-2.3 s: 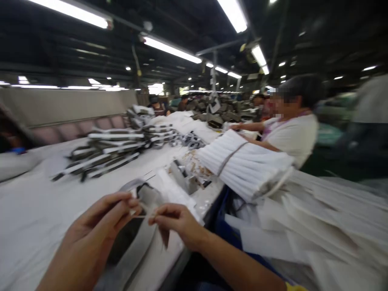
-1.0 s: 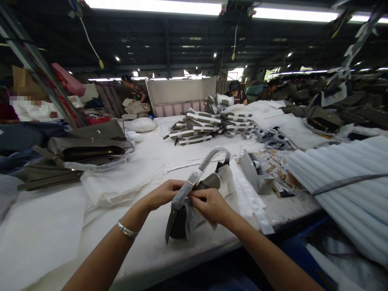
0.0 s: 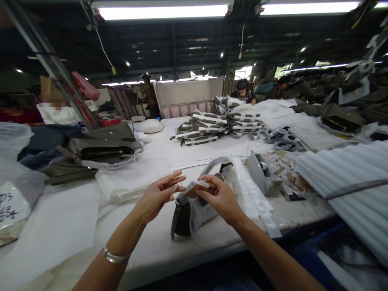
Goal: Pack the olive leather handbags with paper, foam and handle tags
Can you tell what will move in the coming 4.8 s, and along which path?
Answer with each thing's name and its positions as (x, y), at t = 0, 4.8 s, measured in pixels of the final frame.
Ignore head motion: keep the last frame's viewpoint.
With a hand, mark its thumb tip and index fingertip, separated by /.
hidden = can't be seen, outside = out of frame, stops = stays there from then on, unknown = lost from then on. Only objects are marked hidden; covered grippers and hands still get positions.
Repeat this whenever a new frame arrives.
olive leather handbag: (195, 207) (197, 157)
small brown hang tag with string: (195, 191) (145, 89)
left hand: (180, 187)/(180, 174) (136, 78)/(146, 91)
right hand: (198, 192)/(198, 181) (225, 189)/(202, 194)

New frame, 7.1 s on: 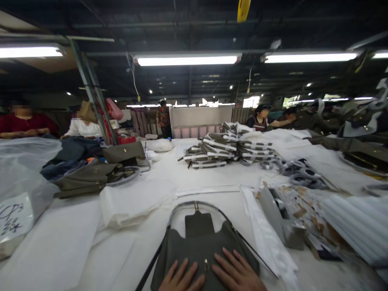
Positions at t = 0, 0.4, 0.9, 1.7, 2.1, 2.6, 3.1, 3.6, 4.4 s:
olive leather handbag: (204, 259) (202, 255) (203, 260) hidden hidden (201, 273) (204, 262) (203, 265) (202, 261)
white tissue paper sheet: (135, 202) (135, 202) (135, 202) (133, 200) (136, 193) (184, 244) (189, 258) (194, 256) (204, 254)
left hand: (191, 286)/(204, 277) (183, 290)/(213, 278) outside/(213, 277) unknown
right hand: (225, 277)/(211, 267) outside/(208, 266) (187, 245)/(187, 249) (156, 199)/(151, 202) (161, 175)/(157, 173) (207, 266)/(204, 264) (208, 281)/(194, 252) (210, 285)/(199, 257) (215, 269)/(204, 255)

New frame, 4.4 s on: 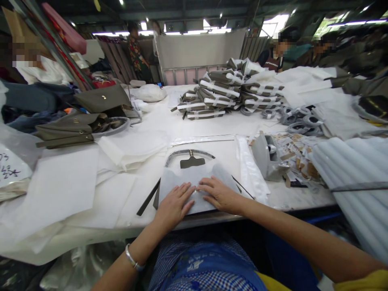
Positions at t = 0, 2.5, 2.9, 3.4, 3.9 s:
olive leather handbag: (195, 191) (192, 159) (192, 159) (192, 159) (195, 190)

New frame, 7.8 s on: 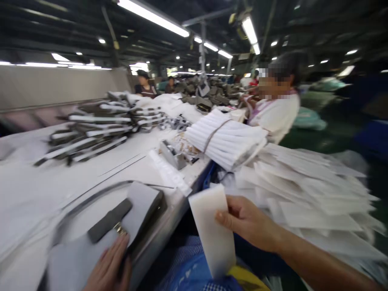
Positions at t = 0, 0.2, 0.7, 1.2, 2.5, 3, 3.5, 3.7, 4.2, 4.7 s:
olive leather handbag: hidden (114, 238) (114, 237) (115, 236) hidden hidden (114, 228) (112, 239) (112, 233) (114, 235)
white tissue paper sheet: hidden (110, 236) (117, 234) (117, 234) (133, 201) (133, 201) (133, 201) (133, 201) (108, 233) (111, 236)
flat white foam pad: (213, 230) (172, 245) (115, 232) (116, 232) hidden hidden (122, 226) (113, 236) (112, 230) (114, 231)
white foam tube: hidden hidden hidden hidden (232, 125) (236, 127) (277, 129) (209, 179) (134, 248) hidden
right hand: (214, 222)/(205, 221) (176, 249)/(172, 249) (118, 244)/(103, 233) (121, 241)/(104, 238) (238, 134)/(230, 129) (247, 134)/(241, 132) (289, 132)/(275, 126) (243, 171)/(229, 171) (155, 226)/(144, 228) (151, 225)/(142, 228)

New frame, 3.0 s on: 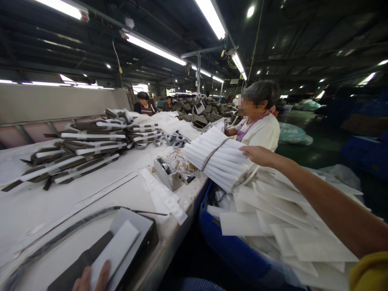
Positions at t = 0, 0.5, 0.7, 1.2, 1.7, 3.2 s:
olive leather handbag: hidden (87, 279) outside (82, 289) outside (91, 286)
white tissue paper sheet: (116, 236) (116, 236) (116, 236) (78, 286) (82, 290) (94, 278)
flat white foam pad: hidden (98, 275) outside (83, 283) (86, 284) (93, 282)
white foam tube: (233, 145) (275, 149) (208, 206) outside hidden hidden
right hand: (244, 153)/(239, 151) (288, 153)/(272, 146) (245, 197)/(230, 196) (142, 273)/(126, 277) (137, 272)/(124, 278) (151, 238)/(150, 236)

